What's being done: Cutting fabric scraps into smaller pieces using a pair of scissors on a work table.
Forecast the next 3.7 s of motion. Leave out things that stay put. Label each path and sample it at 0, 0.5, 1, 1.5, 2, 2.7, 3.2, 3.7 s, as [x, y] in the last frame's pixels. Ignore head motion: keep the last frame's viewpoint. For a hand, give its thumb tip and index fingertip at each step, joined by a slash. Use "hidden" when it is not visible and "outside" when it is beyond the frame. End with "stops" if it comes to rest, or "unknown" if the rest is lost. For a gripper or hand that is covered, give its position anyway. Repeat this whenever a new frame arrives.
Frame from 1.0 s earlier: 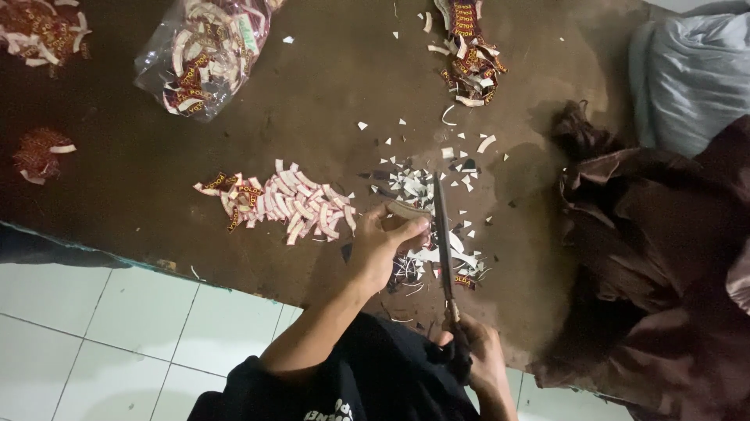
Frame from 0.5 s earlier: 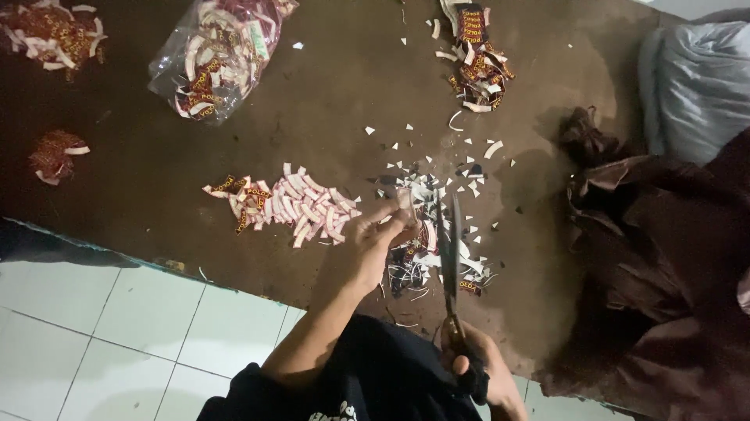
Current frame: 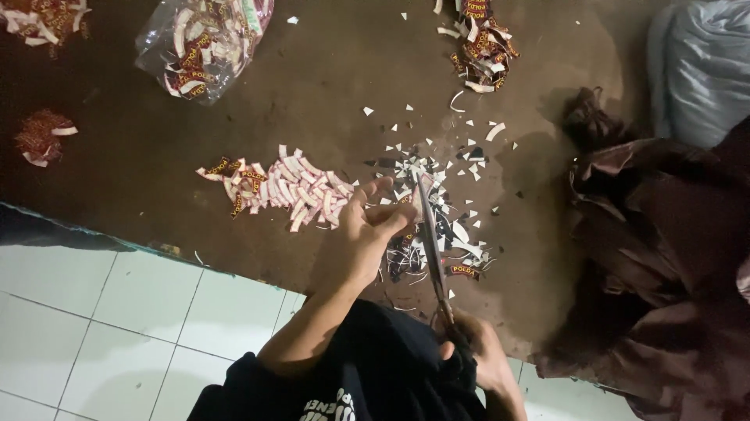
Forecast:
large black-handled scissors: [439, 284] [440, 282] [445, 281] [446, 279] [446, 277] [452, 279] [453, 276] [452, 285]
small curved fabric label: [417, 200] [419, 199] [430, 209] [431, 212] [433, 214] [439, 226] [441, 232] [439, 233]
left hand: [412, 209]/[393, 184] [410, 210]/[395, 183] [418, 225]/[401, 193] [422, 223]/[402, 202] [424, 226]/[411, 208] [431, 228]/[437, 223] stops
right hand: [447, 345]/[450, 344] [448, 342]/[447, 344] [446, 340]/[449, 338] [437, 331]/[443, 335] [432, 326]/[437, 330] [449, 337]/[455, 335] [444, 332]/[454, 335] [459, 357]/[453, 345]

